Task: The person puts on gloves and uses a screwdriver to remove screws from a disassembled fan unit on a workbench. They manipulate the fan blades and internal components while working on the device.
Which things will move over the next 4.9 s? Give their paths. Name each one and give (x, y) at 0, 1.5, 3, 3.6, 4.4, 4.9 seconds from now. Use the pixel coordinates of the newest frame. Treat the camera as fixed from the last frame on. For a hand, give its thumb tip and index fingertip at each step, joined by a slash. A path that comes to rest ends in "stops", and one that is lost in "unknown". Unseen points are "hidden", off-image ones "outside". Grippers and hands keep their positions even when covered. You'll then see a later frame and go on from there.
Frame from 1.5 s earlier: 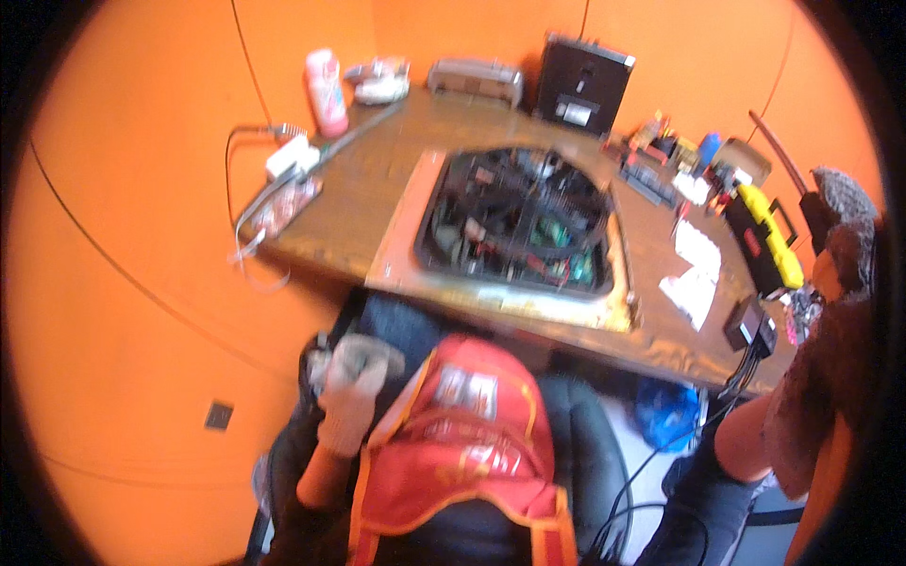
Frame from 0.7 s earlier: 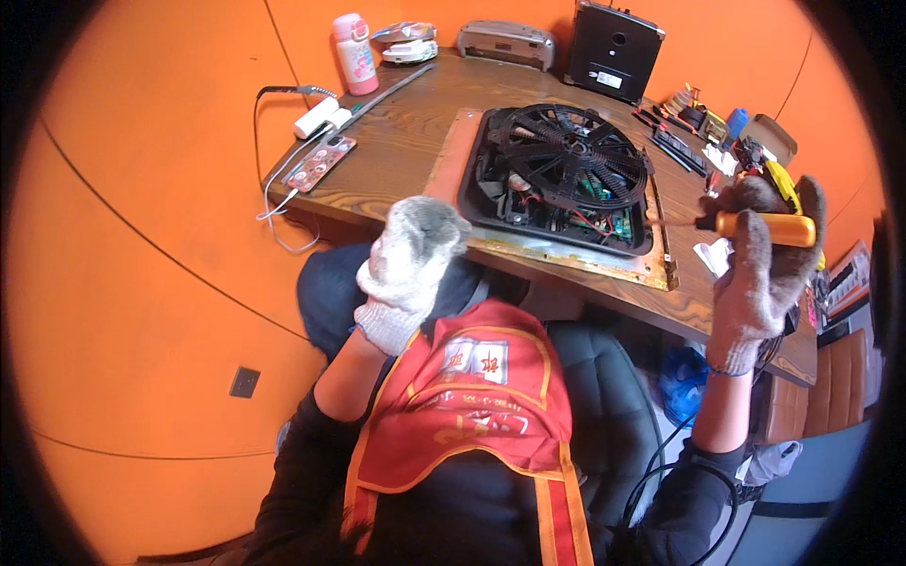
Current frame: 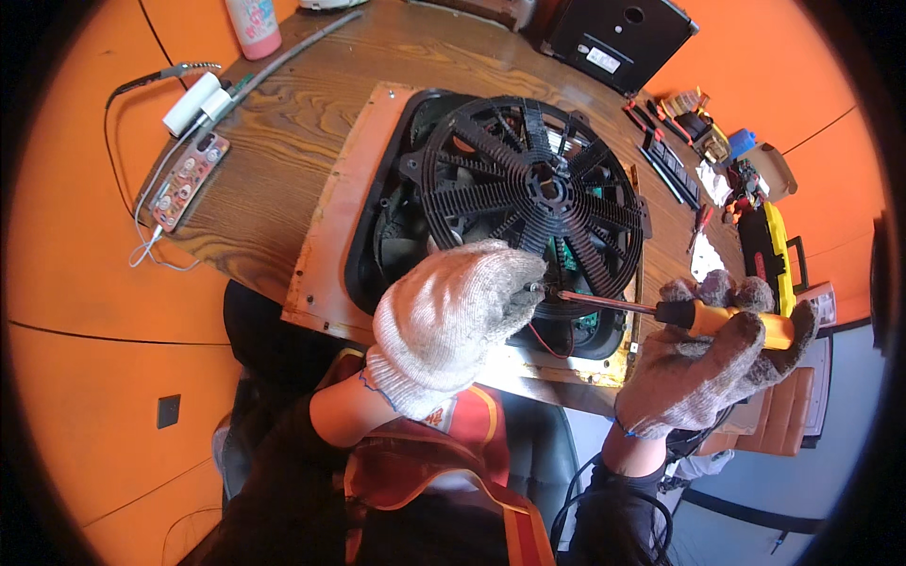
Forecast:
yellow-handled screwdriver: (687, 316) (661, 321) (618, 293) (590, 289) (583, 269) (583, 278)
left hand: (518, 304)/(522, 261) (513, 313)/(524, 269) (452, 371)/(458, 338) (450, 379)/(460, 354) (403, 346)/(402, 335) (403, 330)/(399, 318)
right hand: (744, 316)/(785, 292) (720, 357)/(768, 285) (659, 272)/(722, 215) (627, 270)/(690, 181) (626, 257)/(714, 119) (606, 251)/(715, 128)

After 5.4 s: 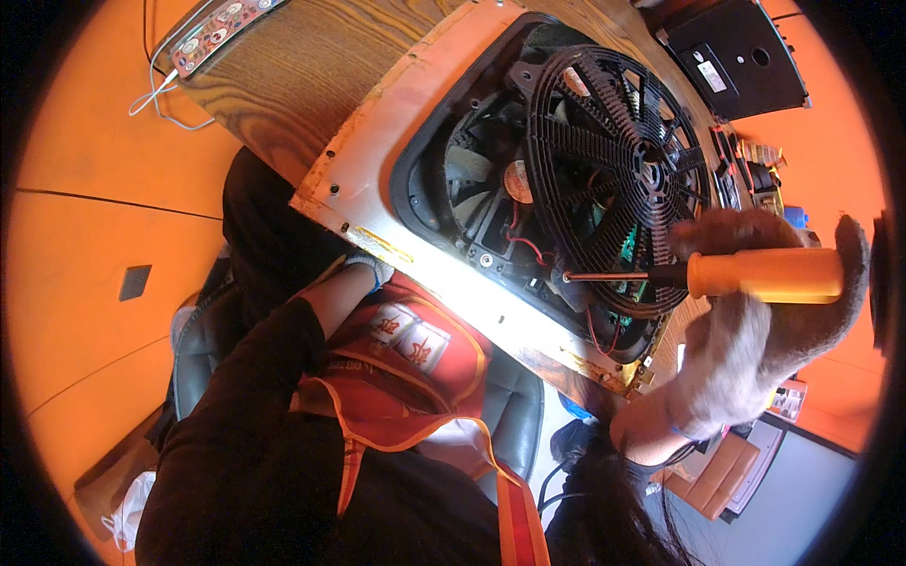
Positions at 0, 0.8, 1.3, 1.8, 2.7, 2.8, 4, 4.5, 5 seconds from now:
yellow-handled screwdriver: (697, 275) (739, 301) (746, 346) (758, 328) (726, 306) (747, 330) (747, 366) (744, 364) (736, 344)
left hand: (407, 249)/(406, 232) (409, 252)/(408, 227) (542, 369)/(575, 284) (497, 12)/outside outside outside outside outside outside
right hand: (737, 296)/(852, 208) (786, 264)/(844, 261) (811, 352)/(826, 310) (805, 325)/(819, 335) (760, 305)/(763, 298) (775, 346)/(778, 341) (764, 383)/(761, 405) (764, 378)/(766, 401) (759, 348)/(768, 368)

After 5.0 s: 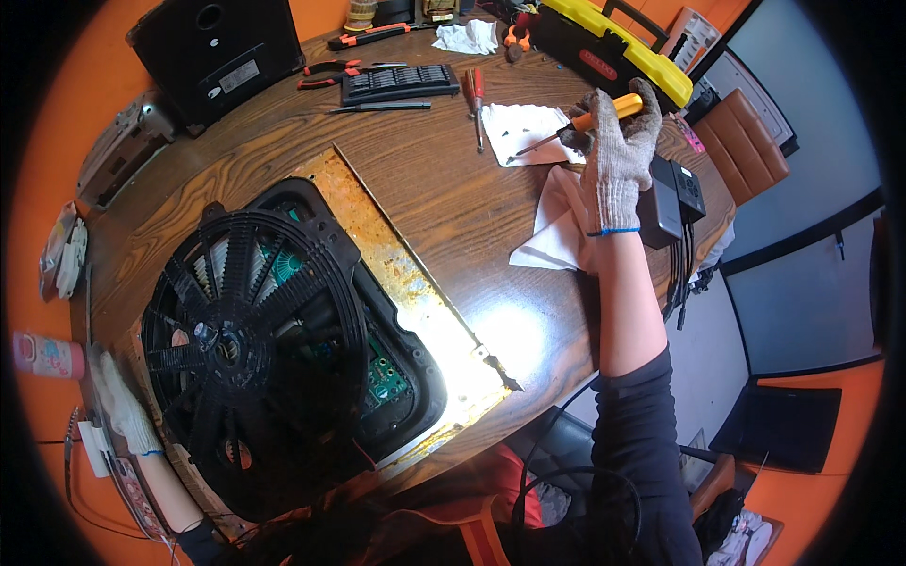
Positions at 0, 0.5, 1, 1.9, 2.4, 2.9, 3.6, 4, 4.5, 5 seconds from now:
yellow-handled screwdriver: (578, 126) (587, 122) (478, 113) (514, 237) (501, 355) (471, 374) (349, 440) (305, 394) (280, 258) (292, 415)
small metal screw: (511, 158) (514, 144) (405, 182) (305, 401) (335, 410) (357, 416) (337, 447) (268, 399) (247, 308) hidden
left hand: (104, 358)/(96, 348) (99, 363)/(91, 351) (242, 379)/(180, 304) (289, 413)/(259, 404) (270, 399)/(240, 370) (71, 363)/(47, 357) (85, 364)/(68, 367) (95, 352)/(75, 360) (87, 365)/(77, 366) (97, 374)/(80, 361)
right hand: (595, 94)/(633, 83) (616, 97)/(641, 96) (528, 57)/(493, 58) (677, 196)/(620, 94) (711, 399)/(560, 198) (512, 402)/(558, 199) (263, 484)/(181, 335) (240, 441)/(155, 305) (265, 307)/(264, 137) (266, 435)/(256, 323)

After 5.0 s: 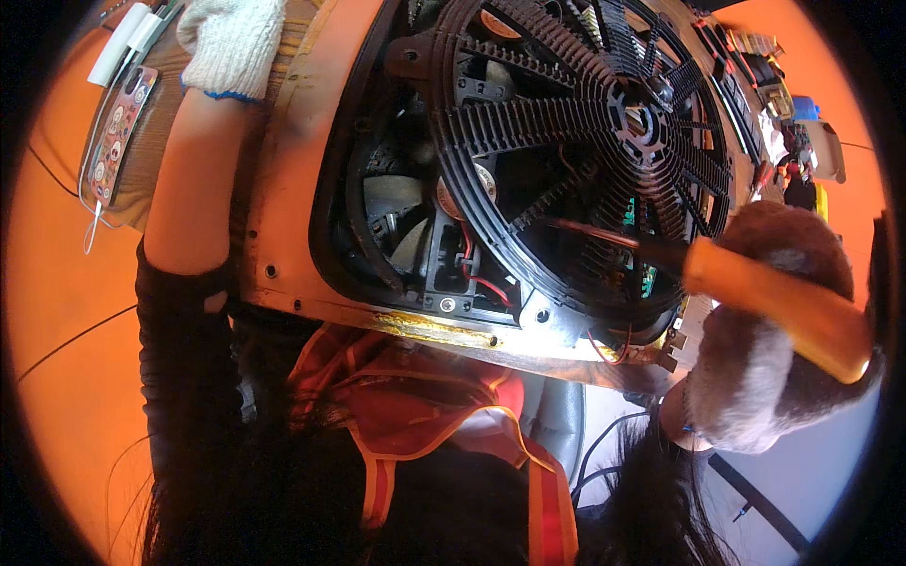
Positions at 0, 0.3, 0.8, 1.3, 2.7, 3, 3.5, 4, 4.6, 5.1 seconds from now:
yellow-handled screwdriver: (694, 263) (620, 229) (604, 214) (650, 235) (761, 14) outside outside outside outside hidden
small metal screw: hidden hidden hidden hidden outside outside outside outside outside (715, 14)
right hand: (739, 281)/(772, 204) (650, 266)/(734, 177) (638, 256)/(754, 161) (696, 283)/(812, 183) unknown

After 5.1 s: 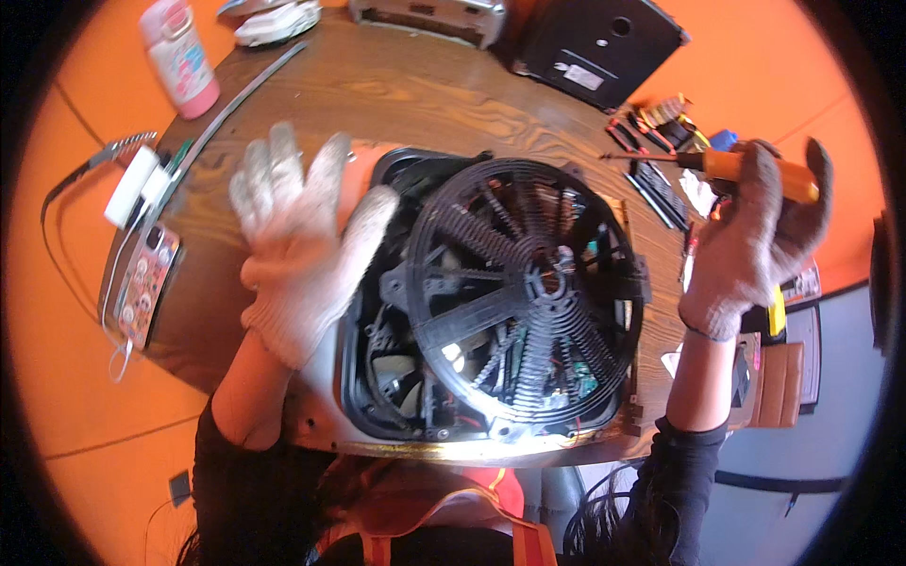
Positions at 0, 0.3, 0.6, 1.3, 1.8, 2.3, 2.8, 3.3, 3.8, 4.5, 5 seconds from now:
yellow-handled screwdriver: (711, 164) (673, 155) (652, 147) (641, 145) (641, 145) (655, 159) (675, 162) (692, 166) (652, 259) (643, 273) (639, 283)
small metal screw: (603, 157) (597, 171) (585, 167) (584, 166) (582, 168) (583, 168) (604, 163) (584, 166) (591, 244) (591, 341) (556, 346)
left hand: (381, 200)/(331, 137) (367, 211)/(329, 149) (356, 216)/(332, 156) (398, 268)/(400, 203) (397, 269)/(402, 203) (406, 269)/(408, 199) (389, 258)/(396, 205) (407, 247)/(429, 195) (351, 232)/(371, 194) (328, 255)/(340, 213) (313, 256)/(318, 212)
right hand: (754, 155)/(802, 144) (707, 131)/(753, 110) (671, 122)/(719, 100) (652, 126)/(704, 90) (650, 124)/(703, 90) (689, 141)/(733, 123) (709, 148)/(757, 132) (747, 165)/(745, 156) (684, 235)/(662, 225) (677, 248)/(654, 230) (692, 251)/(664, 233)

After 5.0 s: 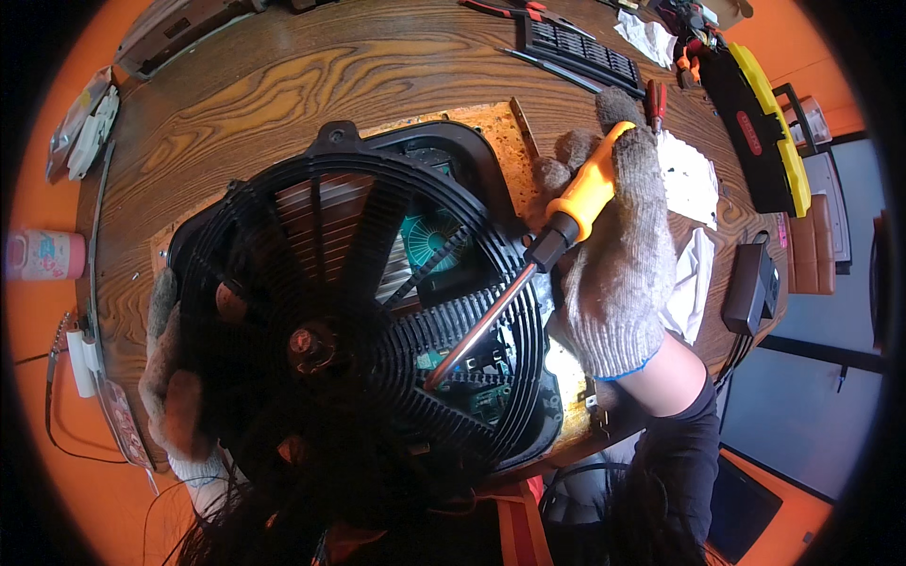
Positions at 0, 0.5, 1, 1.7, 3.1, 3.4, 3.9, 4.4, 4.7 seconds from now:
yellow-handled screwdriver: (559, 233) (566, 223) (633, 147) (590, 195) (199, 146) (135, 282) (145, 381) (146, 395) (158, 350)
small metal screw: (429, 386) (442, 365) hidden hidden (193, 344) (197, 366) (193, 380) hidden hidden
left hand: (196, 352)/(184, 305) (179, 370)/(193, 300) (196, 389)/(193, 293) (176, 377)/(184, 284) (205, 359)/(169, 315) (214, 357)/(192, 311) (230, 354)/(204, 329) (214, 355)/(195, 347) (215, 345)/(163, 317)
right hand: (646, 156)/(589, 128) (666, 149)/(611, 108) (684, 97)/(704, 71) (645, 183)/(737, 84) unknown

